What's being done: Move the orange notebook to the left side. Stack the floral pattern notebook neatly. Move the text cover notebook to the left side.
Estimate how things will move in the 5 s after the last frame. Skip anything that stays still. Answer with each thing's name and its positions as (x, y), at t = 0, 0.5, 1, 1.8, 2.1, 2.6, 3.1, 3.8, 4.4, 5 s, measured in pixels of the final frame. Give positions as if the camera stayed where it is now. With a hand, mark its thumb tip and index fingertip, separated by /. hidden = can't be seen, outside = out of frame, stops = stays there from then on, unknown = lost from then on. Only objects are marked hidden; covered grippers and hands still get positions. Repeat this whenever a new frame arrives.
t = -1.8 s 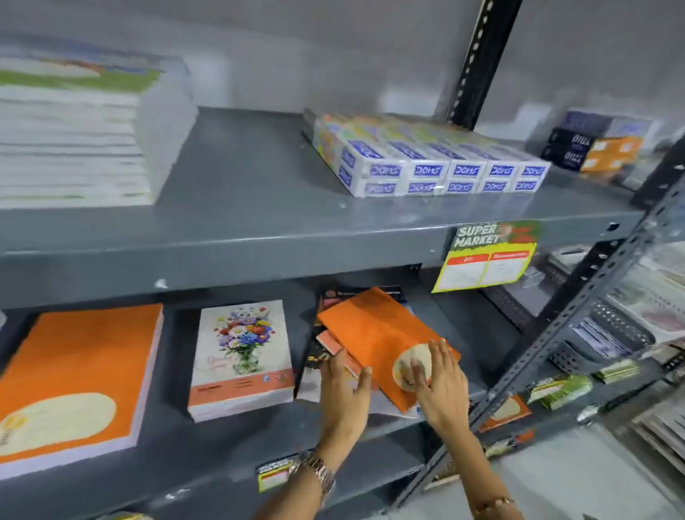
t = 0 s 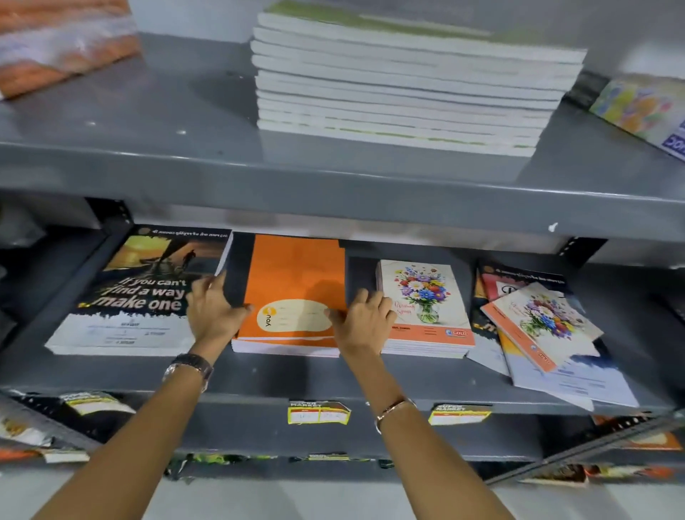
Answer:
floral pattern notebook: (542, 324) (546, 322) (549, 321) (454, 287) (436, 298) stops
"Present is a gift" text cover notebook: (557, 348) (557, 348) (557, 348) (557, 348) (557, 348) (565, 332) (558, 333) (465, 283) (195, 254) (183, 284)
left hand: (254, 310)/(223, 275) (391, 365)/(381, 339) (410, 382)/(360, 338) (408, 385)/(360, 340) (409, 383)/(361, 343) (453, 407)/(419, 385) (532, 382)/(505, 353) (440, 330)/(424, 294) (109, 315)/(108, 290) (88, 334)/(58, 319)

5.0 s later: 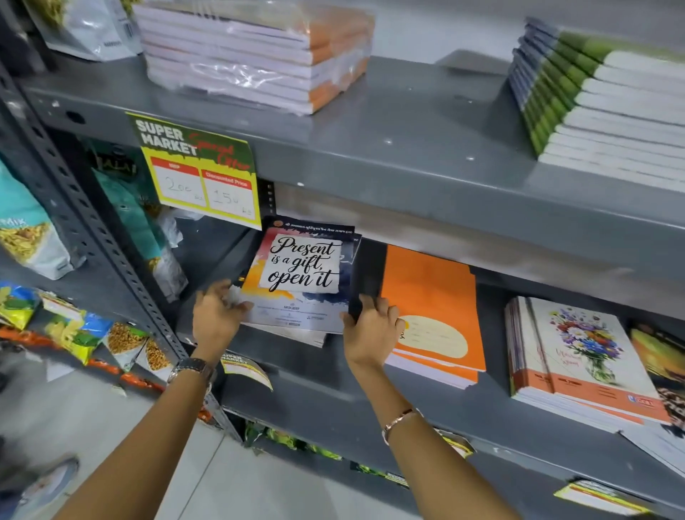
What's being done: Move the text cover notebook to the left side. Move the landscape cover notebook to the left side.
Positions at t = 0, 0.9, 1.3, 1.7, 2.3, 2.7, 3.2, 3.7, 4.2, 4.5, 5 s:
"Present is a gift" text cover notebook: (301, 274) (274, 254) (274, 254) (274, 254) (274, 254) (274, 254) hidden hidden hidden hidden hidden
sunset landscape cover notebook: (664, 391) (636, 400) (643, 427) outside (471, 307) (320, 260) (309, 279) (301, 279) stops
left hand: (252, 306)/(232, 288) (682, 495)/(673, 469) outside/(641, 446) outside (453, 373)/(448, 355) (268, 297)/(261, 281) (253, 341)/(242, 275) (226, 324)/(229, 268) (219, 321)/(233, 286) (219, 320)/(234, 285) (218, 321)/(232, 290)
right hand: (346, 311)/(363, 297) outside outside outside (567, 396)/(605, 394) (356, 302)/(369, 298) (344, 314)/(355, 297) (335, 321)/(337, 304) (312, 330)/(329, 314) (308, 327)/(328, 311) (324, 342)/(332, 324)

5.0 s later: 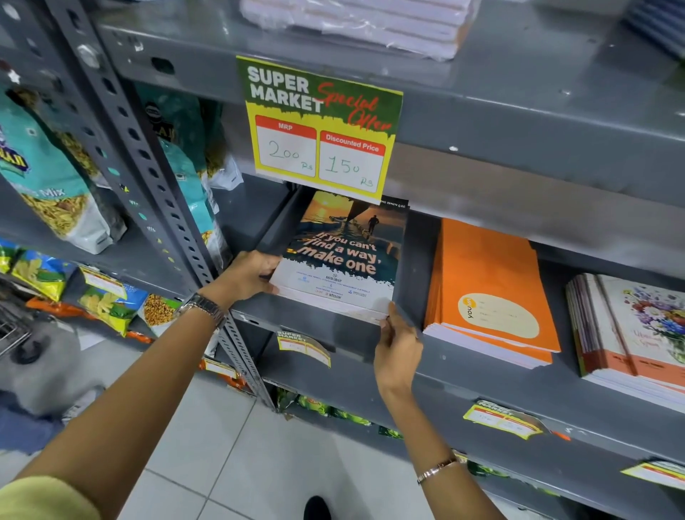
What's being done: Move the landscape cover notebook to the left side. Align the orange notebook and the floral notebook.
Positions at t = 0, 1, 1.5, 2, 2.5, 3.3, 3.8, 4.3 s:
floral pattern notebook: (651, 326) (651, 326) (651, 326) (651, 326) (651, 326) (651, 326) (665, 336) (637, 330)
left hand: (274, 298)/(284, 266) (272, 299)/(280, 262) (422, 308)/(413, 256) (451, 329)/(461, 297) (444, 329)/(454, 302) (443, 332)/(447, 302) (648, 395)/(676, 350) (627, 374)/(627, 347)
right hand: (388, 321)/(393, 302) (391, 318)/(392, 307) (510, 330)/(532, 319) (539, 362)/(543, 336) (545, 367)/(542, 347) (541, 377)/(540, 355) outside outside

